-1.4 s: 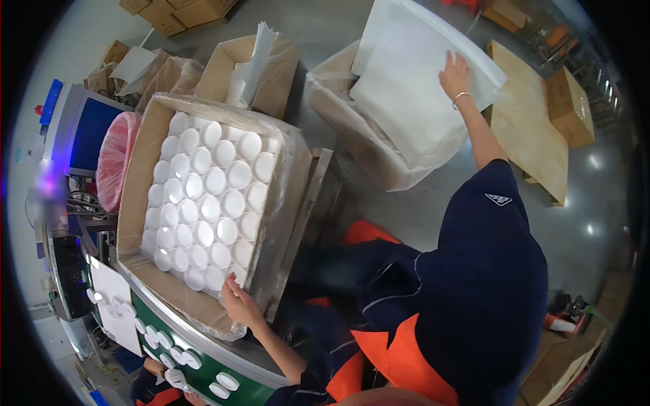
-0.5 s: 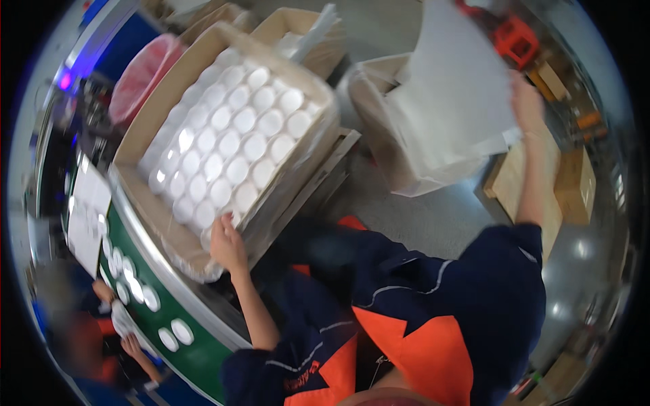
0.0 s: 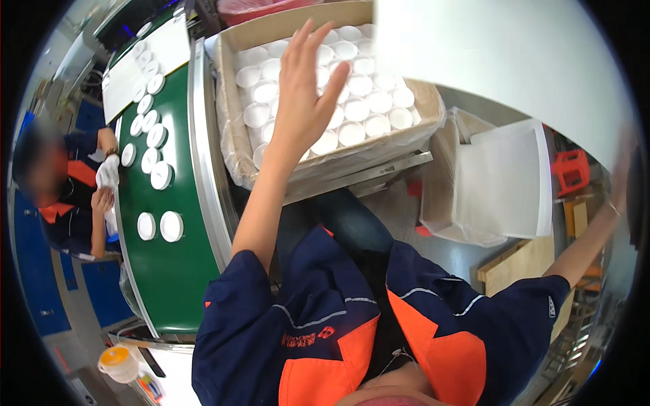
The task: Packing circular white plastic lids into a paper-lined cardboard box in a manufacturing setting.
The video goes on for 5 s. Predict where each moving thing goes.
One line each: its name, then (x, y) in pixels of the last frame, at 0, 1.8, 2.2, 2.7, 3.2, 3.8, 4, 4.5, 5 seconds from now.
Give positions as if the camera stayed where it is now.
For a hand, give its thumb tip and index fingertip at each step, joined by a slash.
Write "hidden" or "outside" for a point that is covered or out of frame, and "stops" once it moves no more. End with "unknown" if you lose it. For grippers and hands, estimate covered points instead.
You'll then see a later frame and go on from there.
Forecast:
white paper liner sheet: (513, 61) (314, 92) (312, 87) (308, 82) stops
bunch of three white plastic lids: hidden (147, 228) (147, 228) (147, 228) (150, 236) (147, 235) (148, 239) (146, 242) (147, 249)
left hand: (345, 67)/(330, 31) (288, 76)/(273, 58) (298, 158)/(281, 120) (280, 144)/(264, 122) (165, 241)/(151, 227) (150, 223)/(133, 219) (152, 223)/(137, 214) (150, 235)/(141, 229) (151, 244)/(139, 244)
right hand: (611, 117)/(619, 115) (329, 105)/(321, 76) (361, 119)/(350, 83) (395, 124)/(385, 85) (303, 131)/(300, 101) (302, 128)/(295, 103) unknown

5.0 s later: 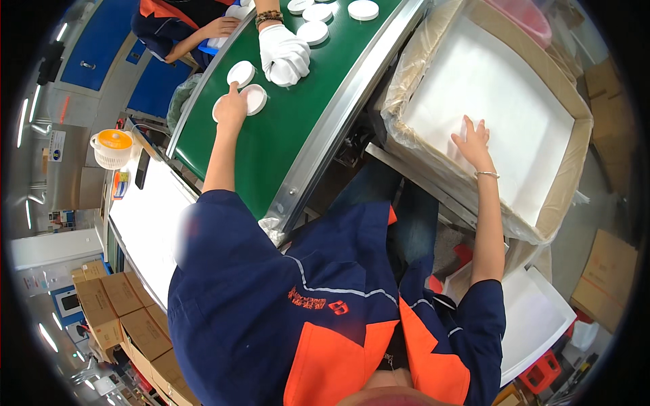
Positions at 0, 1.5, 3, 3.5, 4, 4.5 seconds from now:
bunch of three white plastic lids: (239, 93) (463, 121) (438, 116) stops
left hand: (247, 93)/(236, 84) (427, 101)/(464, 107) (363, 34)/(358, 33) (360, 21)/(365, 8) (373, 20)/(375, 19) (373, 11)/(380, 2)
right hand: (453, 138)/(467, 117) (454, 136)/(466, 120) (467, 121)/(471, 106) (467, 124)/(469, 109) unknown

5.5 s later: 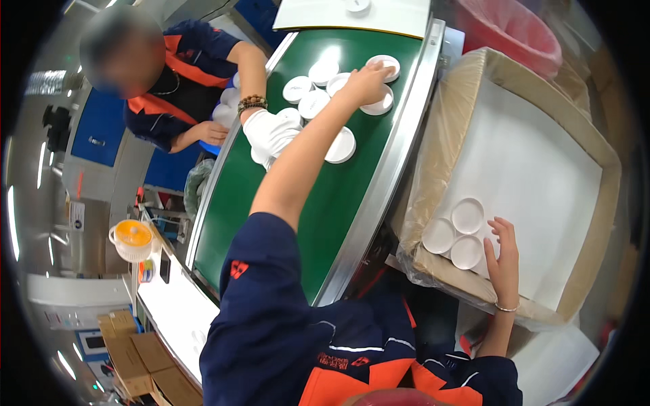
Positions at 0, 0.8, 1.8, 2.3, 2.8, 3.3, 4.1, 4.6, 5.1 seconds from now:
bunch of three white plastic lids: (457, 234) (457, 234) (457, 234) (457, 234) (457, 234) (457, 234) (451, 222) (458, 236) (458, 236)
bunch of three white plastic lids: (368, 86) (363, 89) (464, 234) (519, 368) (546, 306) (500, 255) (496, 246) (501, 251) (501, 254)
left hand: (376, 87)/(390, 69) (368, 93)/(378, 82) (429, 190)/(447, 172) (494, 312)/(521, 299) (530, 270)/(540, 252) (481, 240)/(498, 234) (466, 234)/(464, 223) (346, 182)/(348, 159) (325, 169)/(330, 157)
right hand: (488, 240)/(492, 222) (485, 247)/(489, 228) (513, 248)/(514, 234) (541, 275)/(541, 267) (543, 276)/(544, 268) (538, 267)/(542, 258) (491, 248)/(508, 216) (489, 248)/(506, 212) (492, 241)/(505, 211)

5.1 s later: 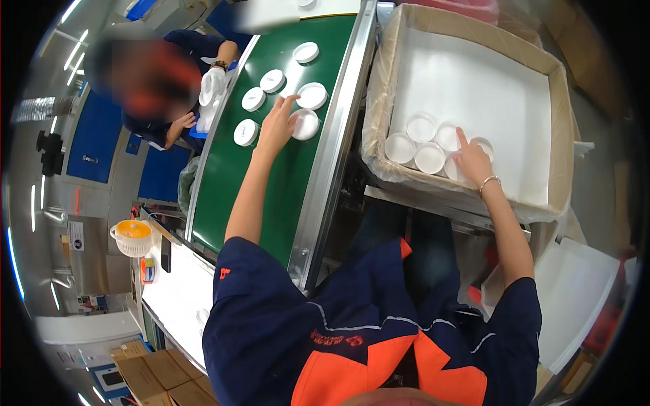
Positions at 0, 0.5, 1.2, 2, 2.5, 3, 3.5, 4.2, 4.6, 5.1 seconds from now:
bunch of three white plastic lids: (308, 96) (303, 85) (297, 86) (393, 123) (494, 141) (502, 169) (491, 169) (489, 162) (496, 168) (494, 166)
left hand: (293, 116)/(295, 106) (303, 97)/(301, 93) (299, 78)/(301, 72) (362, 120)/(398, 111) (497, 143)/(500, 135) (499, 172)/(498, 163) (453, 142)/(457, 135) (425, 147)/(427, 136) (396, 140)/(400, 125) (259, 136)/(258, 121)
right hand: (455, 158)/(458, 128) (455, 161)/(459, 132) (452, 164)/(458, 133) (497, 163)/(503, 140) (545, 162)/(550, 153) (526, 165)/(527, 159) (489, 174)/(486, 158) (487, 163)/(484, 149) (489, 169)/(487, 155) (488, 162)/(489, 147)

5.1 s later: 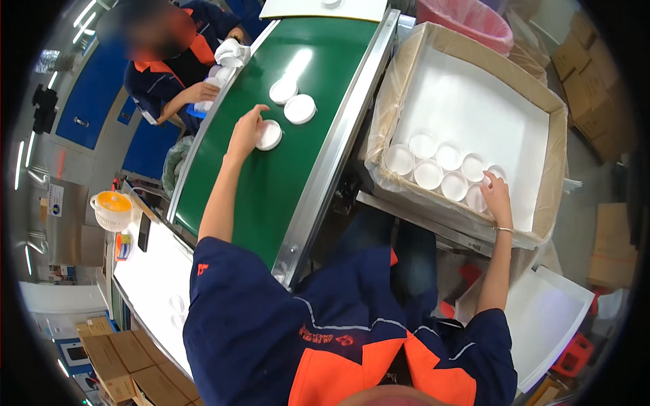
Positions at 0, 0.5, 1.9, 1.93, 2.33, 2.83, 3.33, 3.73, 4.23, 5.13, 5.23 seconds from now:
bunch of three white plastic lids: (283, 112) (279, 116) (275, 118) (272, 110) (310, 83) (303, 82) (302, 87) (352, 93) (487, 122) (474, 139) (477, 138)
left hand: (264, 124)/(266, 108) (272, 124)/(290, 114) (273, 126)/(274, 122) (272, 120)/(271, 114) (283, 85)/(321, 69) (282, 90)/(314, 74) (280, 91)/(315, 72) (324, 90)/(360, 75) (465, 106)/(491, 110) (404, 125)/(464, 115) (404, 127)/(466, 117)
right hand: (482, 186)/(485, 172) (481, 187)/(484, 174) (484, 187)/(486, 176) (485, 187)/(486, 176) (484, 184)/(485, 173) (485, 187)/(486, 176) (484, 186)/(485, 175) (486, 186)/(489, 174) (533, 176)/(518, 161) (541, 210)/(515, 192) (542, 207)/(517, 186)

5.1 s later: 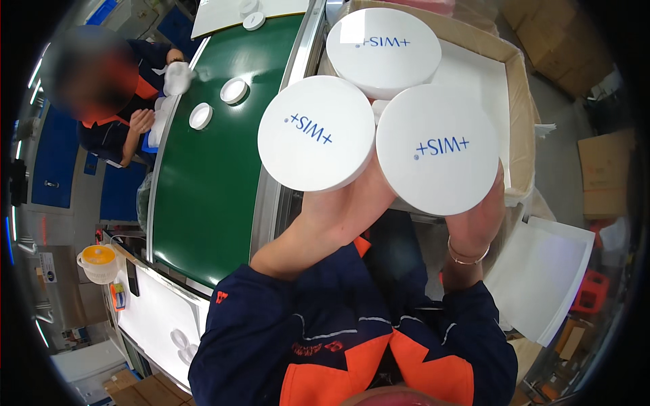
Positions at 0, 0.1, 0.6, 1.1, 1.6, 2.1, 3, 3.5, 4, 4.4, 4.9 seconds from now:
bunch of three white plastic lids: (379, 110) (382, 108) (387, 103) (374, 116) (385, 136) (404, 136) (396, 132) (398, 131) (414, 125) (413, 123) (412, 62)
left hand: (304, 117)/(375, 84) (303, 120)/(375, 85) (315, 113)/(376, 82) (305, 134)/(363, 95) (289, 155)/(373, 113) (317, 152)/(393, 116) (345, 156)/(398, 116) (338, 155)/(398, 119) (375, 144)/(414, 109) (388, 145)/(405, 111) (411, 63)/(408, 60)
right hand: (505, 172)/(467, 157) (505, 168)/(467, 149) (504, 155)/(469, 142) (497, 173)/(462, 166) (507, 194)/(473, 185) (519, 192)/(488, 186) (513, 196)/(493, 153) (511, 187)/(486, 146) (510, 176)/(488, 141) (492, 164)/(469, 138) (453, 89)/(461, 81)

